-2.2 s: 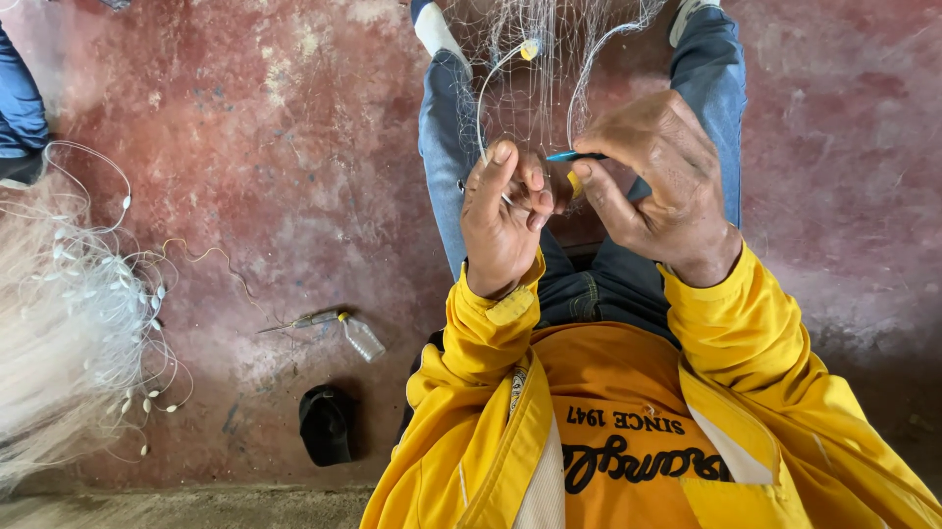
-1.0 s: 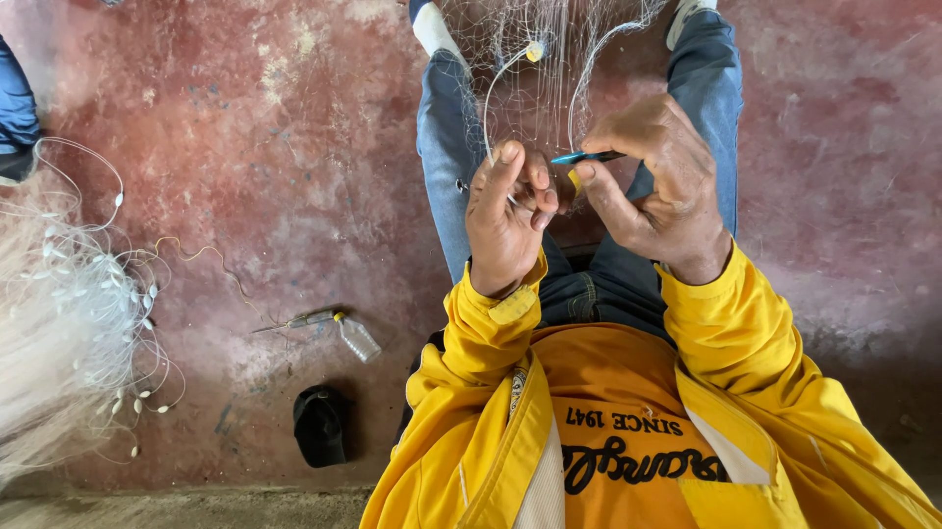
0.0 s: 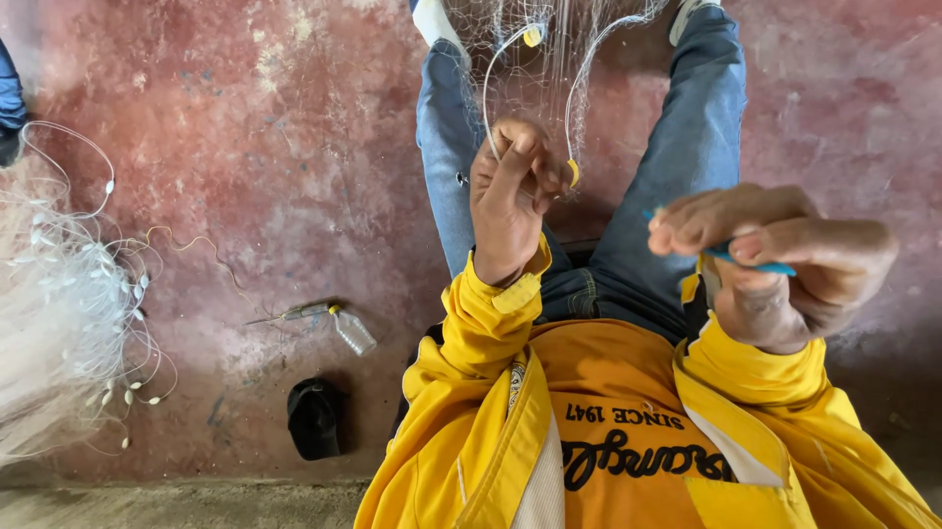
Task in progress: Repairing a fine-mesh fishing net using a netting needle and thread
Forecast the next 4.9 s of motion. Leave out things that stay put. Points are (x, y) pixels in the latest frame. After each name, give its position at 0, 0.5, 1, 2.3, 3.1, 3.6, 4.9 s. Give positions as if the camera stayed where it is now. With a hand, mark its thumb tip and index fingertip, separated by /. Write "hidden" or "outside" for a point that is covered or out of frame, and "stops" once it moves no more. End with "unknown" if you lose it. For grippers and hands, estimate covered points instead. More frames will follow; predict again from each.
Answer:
blue netting needle: (724, 251) (724, 320) (679, 372) (596, 126) (557, 153) (546, 136) (607, 339)
left hand: (524, 136)/(533, 156) (536, 142)/(548, 134) (548, 140)/(548, 139) (519, 154)/(525, 170) (518, 142)/(525, 163) (517, 146)/(528, 143) (534, 130)/(541, 133)
right hand: (742, 271)/(768, 247) (756, 343)/(747, 330) (710, 375)/(662, 372) (585, 127)/(551, 124) (554, 169)/(549, 137) (527, 176)/(526, 171) (646, 406)/(619, 403)

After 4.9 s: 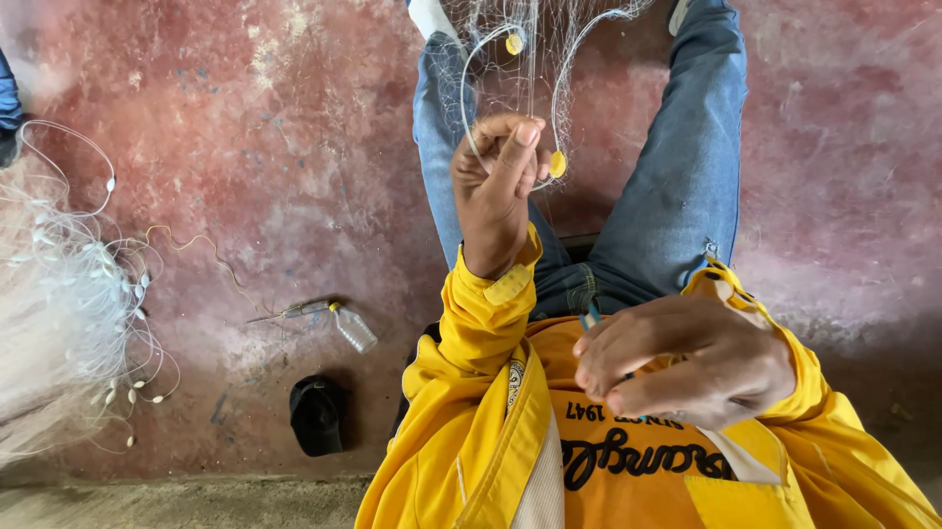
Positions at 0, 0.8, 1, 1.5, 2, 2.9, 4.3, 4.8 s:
blue netting needle: (603, 341) (627, 359) (632, 325) (606, 120) (549, 150) (539, 158) (777, 221) (744, 304)
left hand: (529, 128)/(536, 131) (562, 164)/(531, 144) (531, 144)/(521, 150) (509, 152)/(510, 176) (499, 141)/(513, 169) (459, 145)/(516, 159) (521, 128)/(543, 119) (523, 131)/(533, 129)
right hand: (643, 409)/(615, 406) (650, 430)/(641, 429) (624, 373)/(609, 389) (560, 139)/(557, 138) (561, 172)/(551, 141) (521, 182)/(527, 135) (840, 248)/(828, 215) (789, 334)/(802, 324)

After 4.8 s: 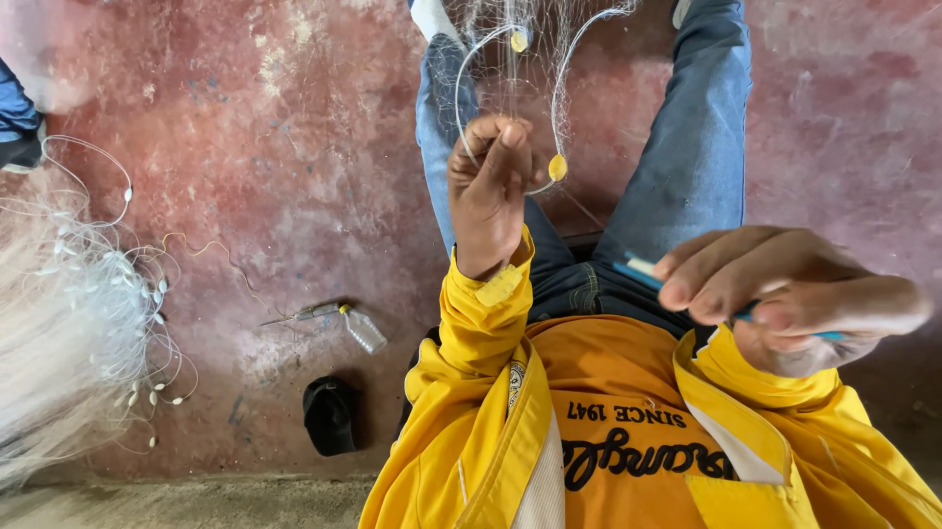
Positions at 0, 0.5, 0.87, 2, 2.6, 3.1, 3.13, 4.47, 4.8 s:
blue netting needle: (727, 304) (640, 318) (595, 265) (578, 259) (586, 257) (590, 249) (590, 249) (551, 113) (574, 76)
fine-mesh fishing net with yellow floats: (518, 73) (508, 74) (493, 77) (478, 86) (479, 85) (475, 86) (475, 85) (515, 61) (525, 68)
left hand: (511, 134)/(520, 132) (502, 132)/(513, 123) (467, 140)/(471, 129) (480, 161)/(483, 157) (476, 186)/(460, 178) (468, 183)/(453, 173) (468, 182)/(453, 172) (523, 169)/(499, 165) (554, 174)/(529, 161)
right hand: (772, 334)/(784, 324) (629, 328)/(617, 338) (597, 273)/(582, 267) (583, 266)/(568, 259) (589, 263)/(568, 256) (598, 249)/(577, 243) (598, 249)/(577, 243) (550, 116)/(551, 95) (581, 88)/(579, 50)

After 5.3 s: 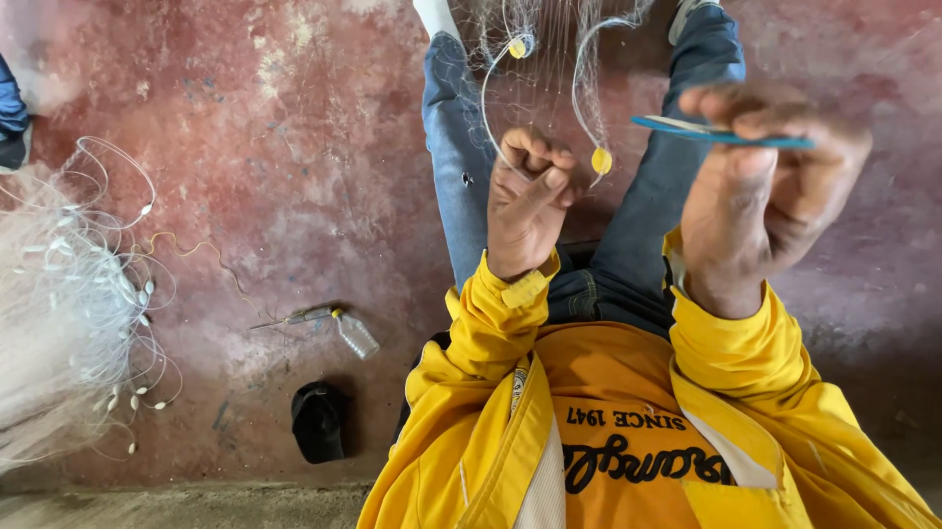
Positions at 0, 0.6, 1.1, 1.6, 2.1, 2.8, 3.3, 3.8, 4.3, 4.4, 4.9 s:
blue netting needle: (718, 135) (597, 249) (596, 171) (590, 175) (594, 194) (615, 209) (631, 205) (662, 199) (693, 183) (690, 183) (683, 181)
fine-mesh fishing net with yellow floats: (545, 79) (542, 81) (554, 79) (553, 76) (543, 66) (517, 64) (515, 70) (513, 79) (518, 83) (515, 82) (524, 82)
left hand: (563, 174)/(539, 158) (563, 173)/(541, 164) (565, 193)/(547, 173) (574, 163)/(555, 160) (544, 137)/(530, 135) (505, 147)/(485, 141) (492, 162)/(480, 146) (534, 192)/(505, 195) (512, 183)/(512, 193) (506, 180)/(508, 184) (488, 171)/(495, 161)
right hand: (755, 153)/(762, 129) (599, 253)/(575, 239) (599, 172)/(587, 149) (590, 175)/(578, 162) (603, 248)/(594, 245) (629, 226)/(623, 213) (647, 214)/(635, 202) (670, 207)/(652, 196) (702, 194)/(685, 180) (697, 194)/(681, 181) (683, 193)/(664, 178)

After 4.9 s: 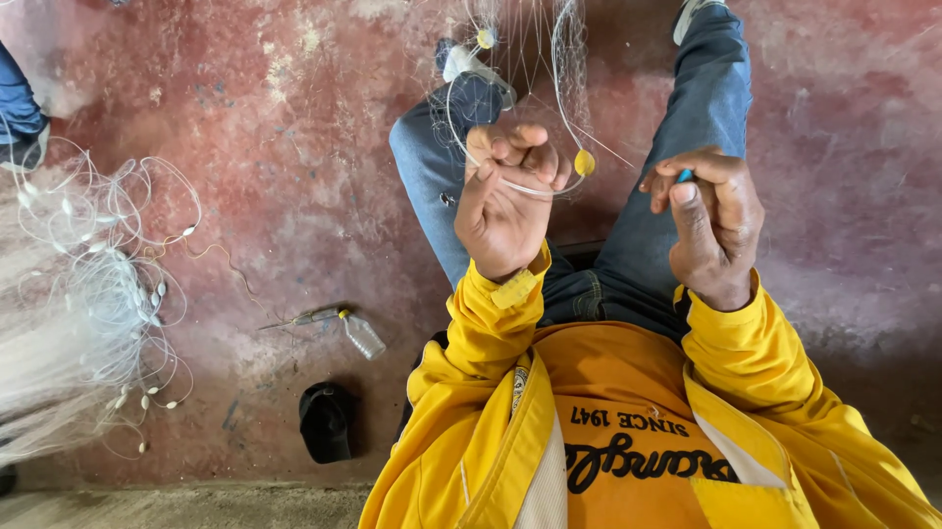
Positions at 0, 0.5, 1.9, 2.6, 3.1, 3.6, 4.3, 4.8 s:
blue netting needle: (683, 176) (703, 169) (618, 126) (640, 135) (614, 222) (599, 220) (606, 171) (542, 213)
fine-mesh fishing net with yellow floats: (524, 79) (528, 83) (547, 79) (524, 82) (520, 82) (503, 76) (449, 50) (448, 56)
left hand: (490, 169)/(496, 158) (528, 159)/(528, 176) (569, 163)/(565, 162) (509, 139)/(515, 135) (484, 152)/(493, 144) (479, 157)/(501, 117) (460, 160)/(471, 149) (463, 152)/(467, 145)
right hand: (683, 188)/(664, 173) (708, 179)/(694, 167) (591, 129)/(591, 148) (616, 129)/(593, 106) (600, 215)/(585, 183) (580, 221)/(560, 197) (599, 185)/(559, 182) (543, 218)/(517, 240)

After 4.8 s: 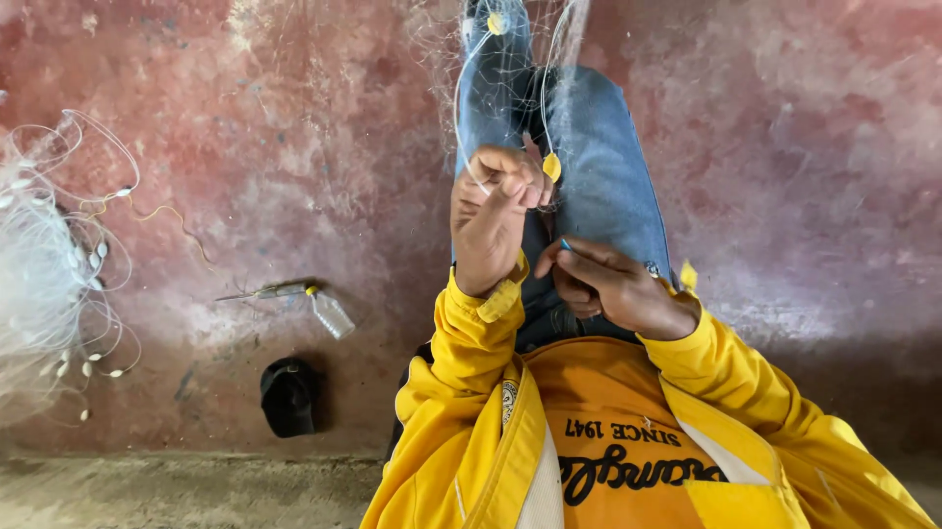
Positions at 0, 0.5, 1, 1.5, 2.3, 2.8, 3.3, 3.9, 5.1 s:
blue netting needle: (570, 248) (603, 247) (639, 275) (681, 279) (632, 188) (600, 189) (635, 206) (718, 275) (610, 199)
fine-mesh fishing net with yellow floats: (518, 82) (512, 88) (538, 96) (537, 96) (560, 91) (552, 100) (594, 107) (582, 108) (559, 113)
left hand: (515, 183)/(520, 176) (498, 163)/(504, 159) (527, 191)/(530, 148) (548, 205)/(537, 151) (553, 169)/(545, 167) (553, 185)/(546, 189) (582, 200)/(570, 198) (571, 185)/(568, 185) (567, 190)/(559, 176)
right hand: (570, 253)/(541, 272) (597, 250)/(562, 266) (616, 282)/(593, 279) (659, 285)/(637, 274) (635, 194)/(610, 190) (618, 192)/(598, 174) (653, 215)/(638, 193) (745, 296)/(770, 288) (607, 206)/(603, 183)

